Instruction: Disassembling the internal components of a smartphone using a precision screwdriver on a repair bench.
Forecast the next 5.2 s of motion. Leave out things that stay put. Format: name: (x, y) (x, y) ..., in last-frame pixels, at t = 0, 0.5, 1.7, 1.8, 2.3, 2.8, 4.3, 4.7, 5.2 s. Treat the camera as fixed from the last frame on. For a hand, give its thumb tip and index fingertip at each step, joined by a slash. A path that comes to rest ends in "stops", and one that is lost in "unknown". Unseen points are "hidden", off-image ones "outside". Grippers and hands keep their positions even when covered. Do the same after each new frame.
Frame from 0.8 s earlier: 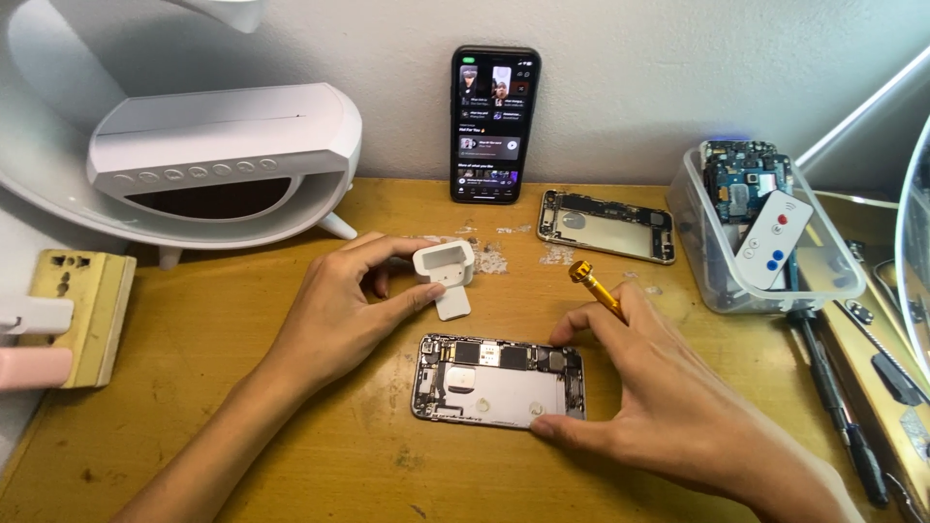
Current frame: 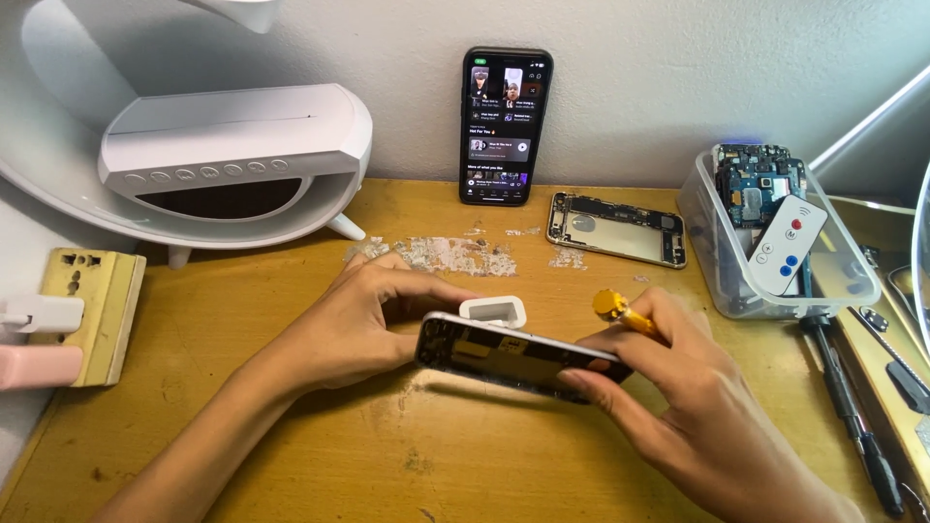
small white plastic phone stand: (493, 315) (504, 335) (508, 324) stops
gold precision screwdriver: (634, 320) (629, 315) (669, 331) (641, 342) (615, 357) (609, 355) (586, 342) stops
left hand: (454, 340)/(479, 304) (397, 363)/(492, 308) (504, 343)/(527, 328) stops
right hand: (571, 384)/(574, 356) (572, 383)/(573, 351) (610, 372)/(722, 261) (585, 388)/(676, 283) (568, 386)/(644, 303) (566, 383)/(637, 307) (564, 341)/(598, 288) (575, 340)/(600, 294) (582, 341)/(596, 285)

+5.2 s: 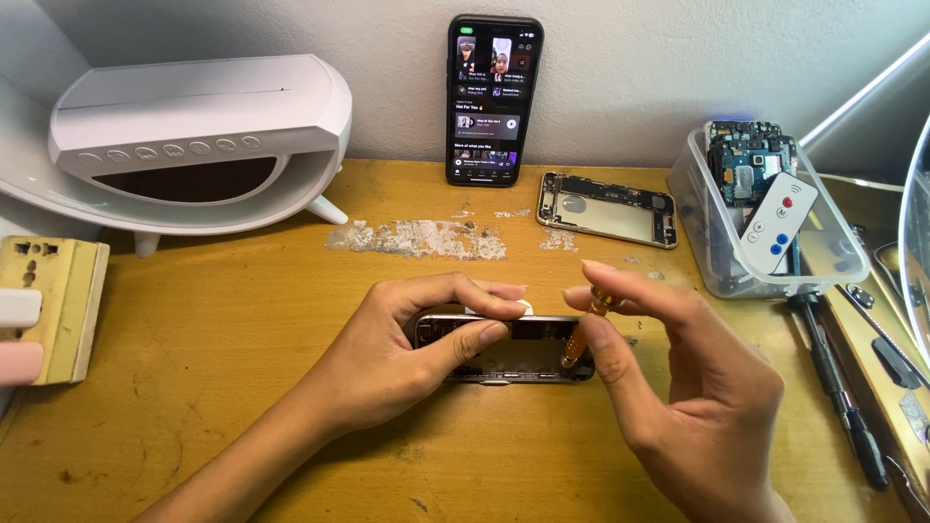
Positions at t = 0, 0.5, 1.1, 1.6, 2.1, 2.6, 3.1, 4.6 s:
gold precision screwdriver: (583, 330) (592, 325) (607, 325) (613, 327) (615, 329) (666, 315) (685, 310) (724, 293)
left hand: (499, 332)/(519, 317) (501, 331)/(519, 317) (502, 331)/(520, 318) (510, 342)/(520, 315) (509, 343)/(521, 315) (510, 360)/(491, 298) (646, 417)/(622, 361) (638, 394)/(627, 374)
right hand: (581, 326)/(596, 268) (569, 330)/(606, 266) (585, 329)/(633, 272) (596, 335)/(644, 273) (597, 337)/(647, 280) (667, 289)/(698, 236) (685, 272)/(708, 229) (727, 245)/(758, 215)

